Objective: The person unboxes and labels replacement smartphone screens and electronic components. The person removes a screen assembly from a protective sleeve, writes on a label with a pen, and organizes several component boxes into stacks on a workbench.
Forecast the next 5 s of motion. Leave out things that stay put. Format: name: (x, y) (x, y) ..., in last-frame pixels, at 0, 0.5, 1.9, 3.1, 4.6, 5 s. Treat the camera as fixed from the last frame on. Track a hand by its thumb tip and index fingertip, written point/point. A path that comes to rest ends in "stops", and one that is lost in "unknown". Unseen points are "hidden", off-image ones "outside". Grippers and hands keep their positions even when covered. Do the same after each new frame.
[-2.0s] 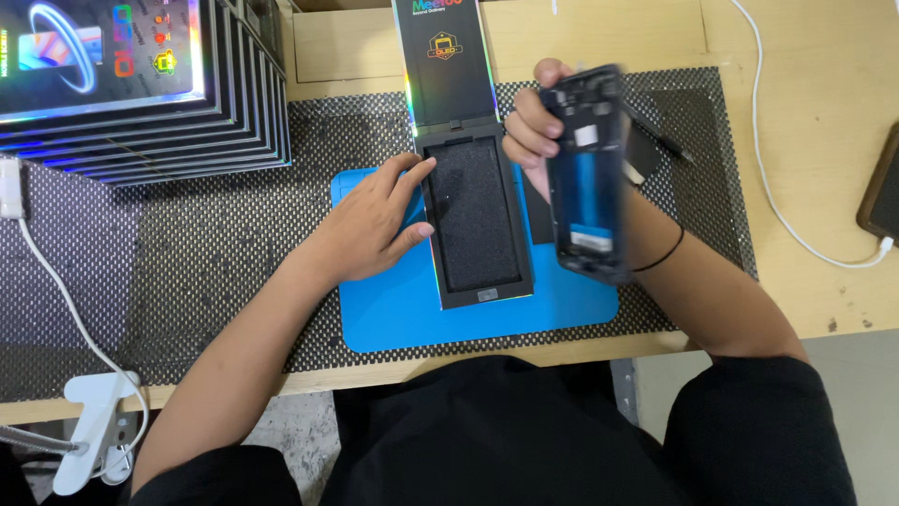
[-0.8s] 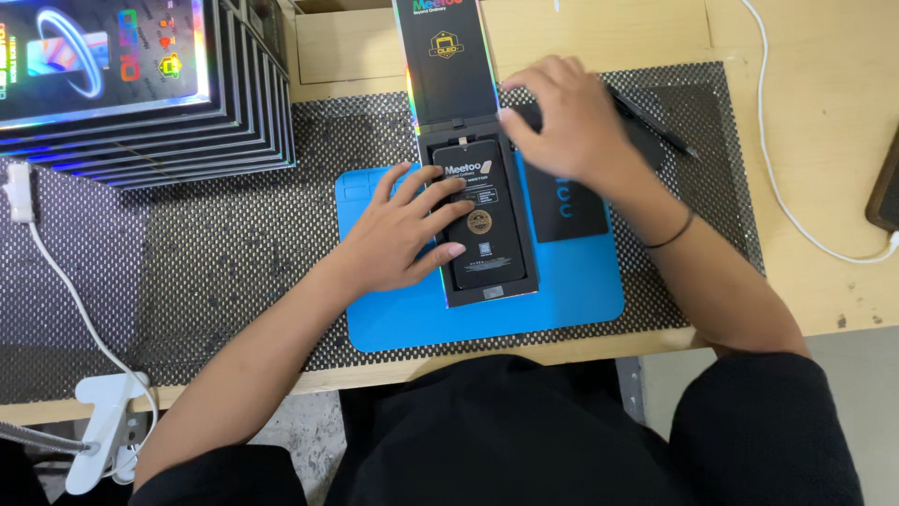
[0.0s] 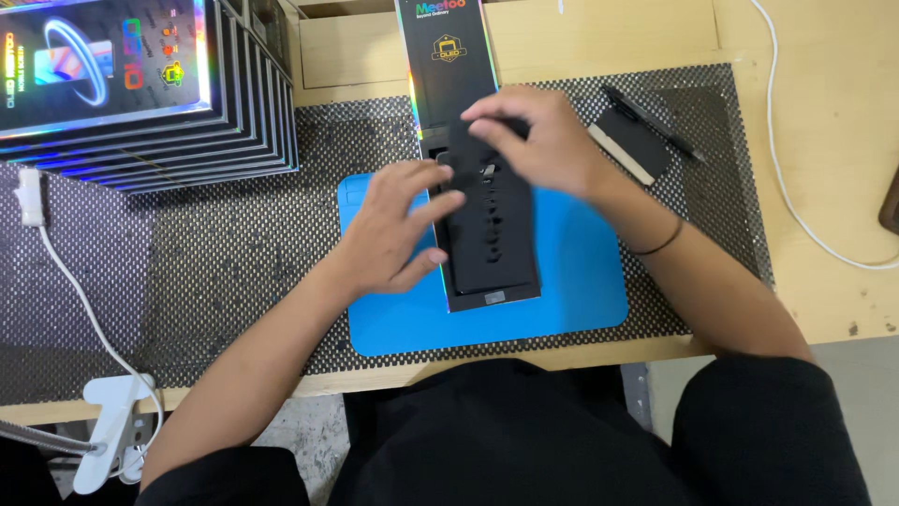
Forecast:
black holographic OLED screen box: (478, 200) (472, 201) (434, 187) (61, 53) (524, 186) (531, 166)
black foam cover with Meetoo cutout: (492, 204) (471, 216) hidden hidden hidden hidden
small stack of holographic OLED boxes: (115, 73) (115, 73) (115, 73) (127, 89) (514, 158) (528, 139)
left hand: (443, 253)/(460, 198) (464, 271)/(481, 241) (383, 172)/(335, 135) outside (491, 283)/(401, 128) (479, 216)/(415, 129)
right hand: (475, 124)/(465, 118) (491, 109)/(508, 73) (437, 205)/(443, 102) (85, 57)/(147, 47) (491, 239)/(486, 201) (489, 224)/(487, 173)

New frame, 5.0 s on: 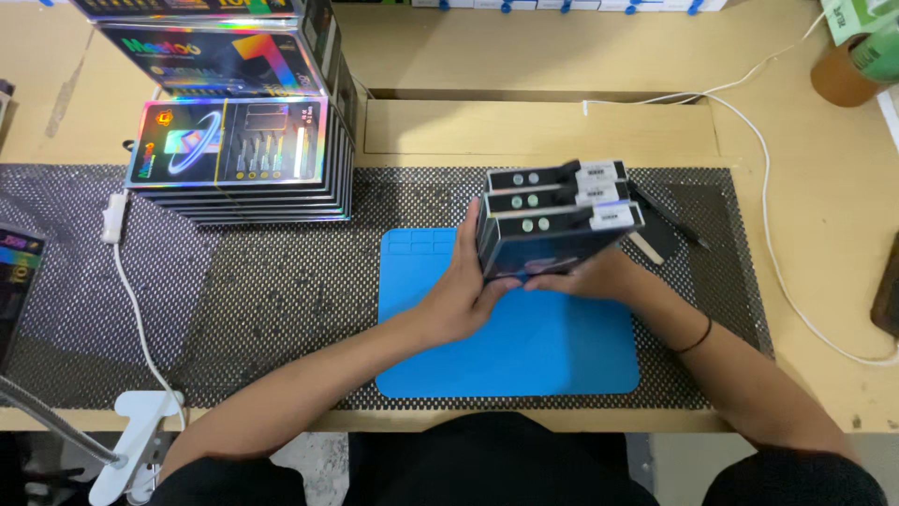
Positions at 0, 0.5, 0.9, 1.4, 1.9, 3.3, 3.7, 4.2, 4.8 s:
black holographic OLED screen box: (558, 239) (431, 89) (392, 85) (396, 94) stops
small stack of holographic OLED boxes: (555, 216) (432, 110) (393, 103) stops
banded stack of three holographic boxes: (229, 146) (229, 146) (229, 146) (229, 146) (230, 150) (507, 215) (505, 202) (493, 99) (474, 99)
left hand: (512, 277)/(467, 199) (422, 196)/(377, 155) (353, 219)/(298, 164) (84, 174)/(36, 132) (140, 147)/(133, 186) (488, 280)/(429, 203) (486, 274)/(426, 191) (416, 221)/(392, 181) (174, 136)/(141, 140)
right hand: (517, 285)/(518, 241) (416, 99)/(440, 129) (377, 104)/(427, 130) (375, 91)/(445, 109) (300, 199)/(343, 241) (498, 275)/(497, 242) (505, 266)/(508, 215) (500, 113)/(505, 117) (479, 110)/(484, 127)

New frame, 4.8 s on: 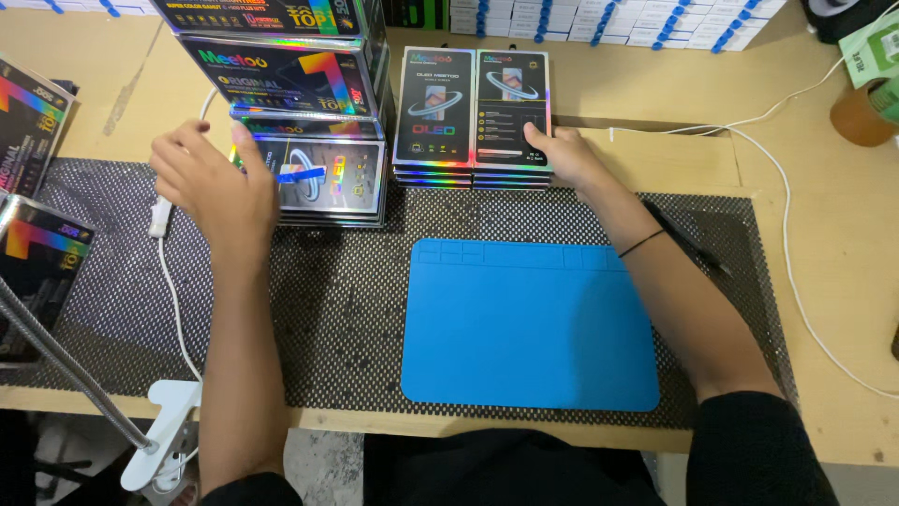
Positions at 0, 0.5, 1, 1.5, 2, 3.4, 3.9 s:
banded stack of three holographic boxes: (513, 115) (513, 115) (552, 134) stops
thick stack of holographic OLED boxes: (315, 183) (310, 179) (348, 203) (542, 260) (536, 277) (535, 277) (556, 275)
holographic OLED box with blue tape: (312, 174) (308, 170) (371, 225) (561, 256) (551, 274) (529, 274) (545, 273)
yellow rubber band: hidden hidden hidden (528, 230) (517, 248) (538, 237) (538, 237)
left hand: (237, 134)/(206, 136) (270, 164)/(220, 195) (358, 181)/(261, 151) (493, 230)/(487, 204) (480, 235)/(483, 259) (504, 238)/(485, 211) (546, 260)/(507, 218)
right hand: (518, 126)/(519, 142) (545, 115)/(531, 117) (538, 203)/(551, 146) (576, 275)/(549, 264) (567, 282)/(535, 282) (542, 299)/(538, 277) (547, 300)/(559, 283)

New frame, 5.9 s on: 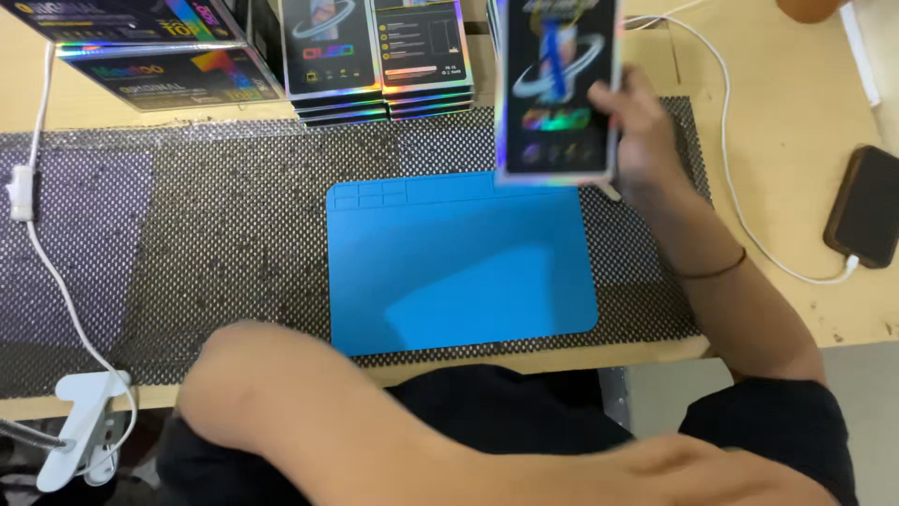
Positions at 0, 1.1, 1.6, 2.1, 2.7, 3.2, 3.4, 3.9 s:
holographic OLED box with blue tape: (558, 82) (431, 260) (417, 251) (422, 228) (432, 237) stops
black foam cover with Meetoo cutout: hidden hidden (430, 307) (430, 307) (433, 267) (454, 247) (535, 235) (552, 262)
left hand: outside (390, 191)/(404, 174) (337, 171)/(375, 154) (407, 205)/(376, 140) (385, 197)/(391, 157) (381, 198)/(385, 153) (392, 204)/(393, 158) (397, 206)/(395, 160)
right hand: (592, 91)/(590, 79) (470, 350)/(445, 294) (462, 273)/(416, 229) (424, 50)/outside (425, 235)/(434, 194) (464, 179)/(459, 166) (508, 170)/(510, 166) (436, 256)/(437, 206)

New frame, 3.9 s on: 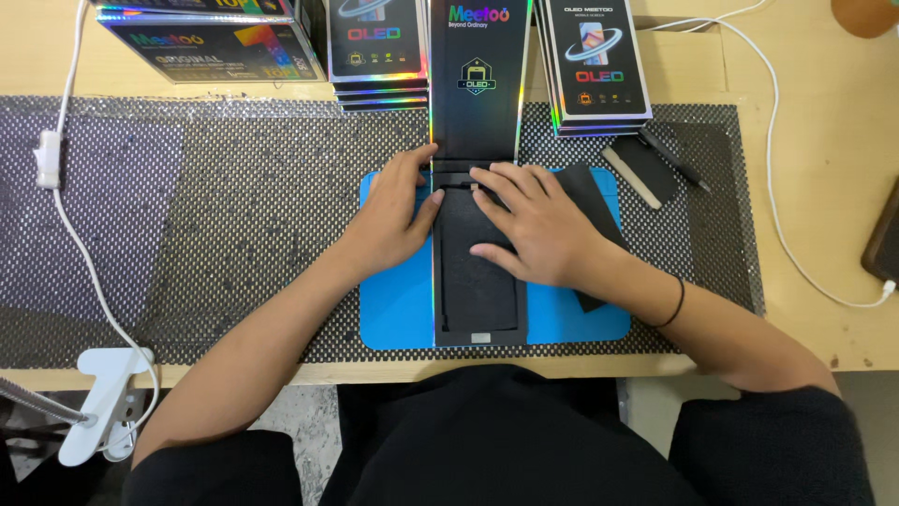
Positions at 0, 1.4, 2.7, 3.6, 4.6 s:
holographic OLED box with blue tape: (479, 232) (469, 231) (393, 213) stops
thin black foam sheet: (476, 260) hidden hidden (581, 188) (581, 188)
black phone screen with flex cable: hidden (472, 265) (532, 227) (477, 174) (484, 190)
blue protective film: hidden hidden hidden (476, 163) (484, 180)
left hand: (438, 196)/(439, 148) (419, 206)/(420, 155) (474, 230)/(456, 168) (464, 209)/(459, 158) (506, 280)/(464, 166)
right hand: (474, 250)/(478, 198) (472, 219)/(478, 191) (562, 167)/(555, 139) (525, 244)/(518, 213) (546, 303)/(526, 248)

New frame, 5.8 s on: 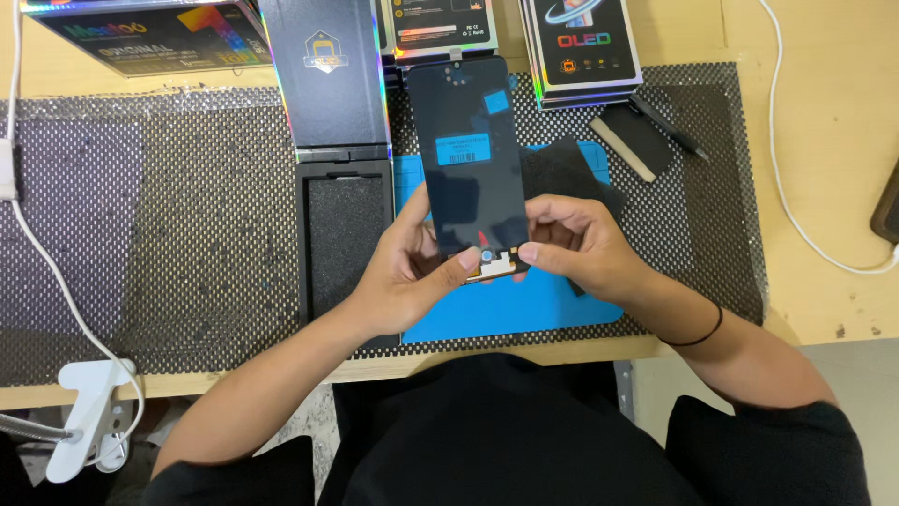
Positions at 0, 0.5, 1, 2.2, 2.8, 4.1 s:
black phone screen with flex cable: (469, 167) (471, 162) (505, 176) (510, 244) (470, 198) (500, 240)
blue protective film: (468, 155) (469, 151) (507, 167) (511, 237) (471, 255) (503, 276)
left hand: (474, 250)/(458, 155) (476, 256)/(469, 163) (481, 272)/(491, 202) (519, 279)/(499, 271) (484, 251)/(469, 215) (486, 276)/(493, 251)
right hand: (517, 250)/(501, 229) (517, 249)/(503, 230) (547, 217)/(539, 175) (552, 201)/(557, 205) (511, 286)/(509, 286) (646, 127)/(655, 104)

